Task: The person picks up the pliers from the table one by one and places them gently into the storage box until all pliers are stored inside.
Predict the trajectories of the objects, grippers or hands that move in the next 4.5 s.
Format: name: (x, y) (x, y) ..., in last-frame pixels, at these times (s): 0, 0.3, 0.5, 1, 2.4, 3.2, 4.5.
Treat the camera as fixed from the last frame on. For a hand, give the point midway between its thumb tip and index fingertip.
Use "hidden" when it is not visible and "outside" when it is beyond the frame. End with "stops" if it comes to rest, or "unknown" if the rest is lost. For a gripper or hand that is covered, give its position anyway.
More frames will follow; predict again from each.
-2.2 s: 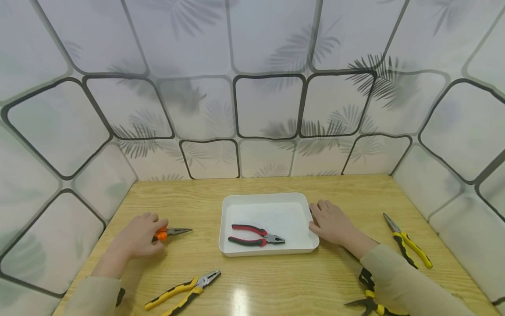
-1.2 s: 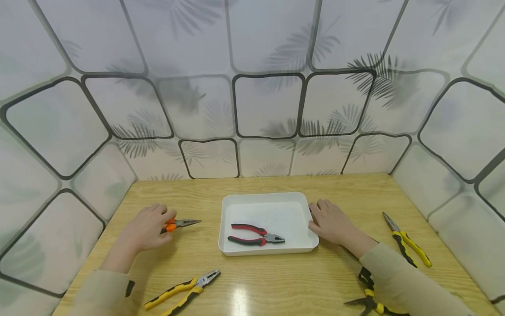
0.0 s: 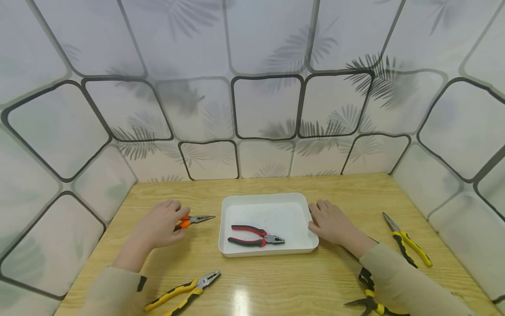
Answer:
orange and black needle-nose pliers: (185, 223) (189, 222) (191, 222) (197, 220) (217, 219) (232, 220) (246, 221)
left hand: (184, 223) (187, 223) (189, 223) (196, 222) (217, 219) (229, 220) (245, 220)

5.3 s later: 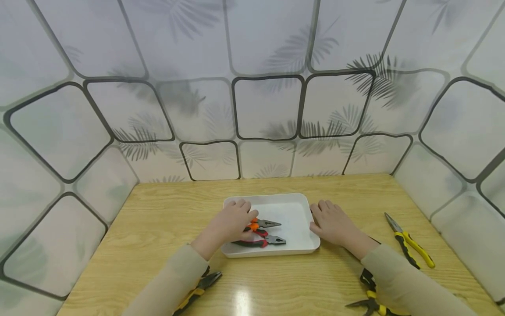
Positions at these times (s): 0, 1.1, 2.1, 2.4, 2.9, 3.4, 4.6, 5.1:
left hand: (255, 226) (258, 226) (256, 224) (255, 225) (253, 225) (250, 224) (239, 225) (235, 225)

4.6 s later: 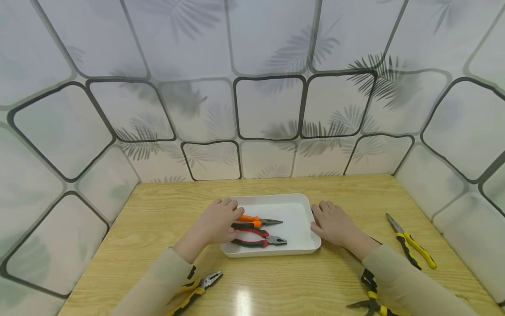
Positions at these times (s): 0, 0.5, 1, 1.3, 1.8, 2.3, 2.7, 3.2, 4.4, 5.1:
left hand: (240, 225) (236, 225) (232, 227) (229, 227) (225, 230) (221, 232) (219, 233) (215, 239) (203, 250) (200, 262)

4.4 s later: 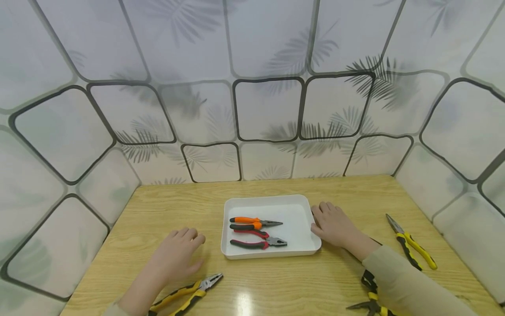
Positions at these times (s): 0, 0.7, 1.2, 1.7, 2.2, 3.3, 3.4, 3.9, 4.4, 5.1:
left hand: (203, 252) (200, 264) (199, 275) (200, 284) (197, 291) (197, 296) (196, 296) (193, 295) stops

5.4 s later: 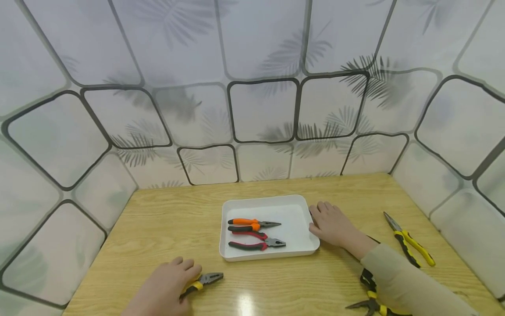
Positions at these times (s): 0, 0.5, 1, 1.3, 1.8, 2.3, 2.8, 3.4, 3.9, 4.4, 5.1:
yellow and black combination pliers: (194, 286) (194, 278) (196, 268) (198, 265) (202, 263) (208, 255) (216, 245) (222, 237) (225, 232) (230, 229) (238, 221)
left hand: (192, 288) (192, 279) (192, 270) (193, 269) (197, 266) (203, 256) (213, 246) (219, 238) (223, 233) (227, 228) (237, 222)

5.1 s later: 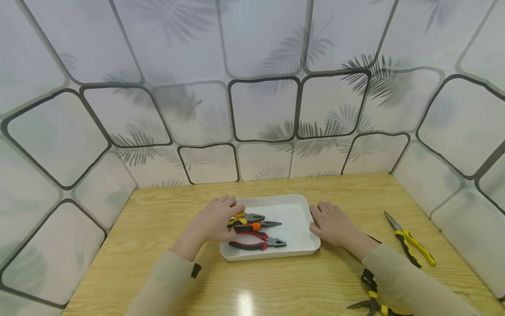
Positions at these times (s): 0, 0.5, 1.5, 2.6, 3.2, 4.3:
yellow and black combination pliers: (239, 220) (243, 218) (254, 214) (261, 215) stops
left hand: (238, 221) (241, 219) (253, 215) (260, 217) (263, 214) (256, 210)

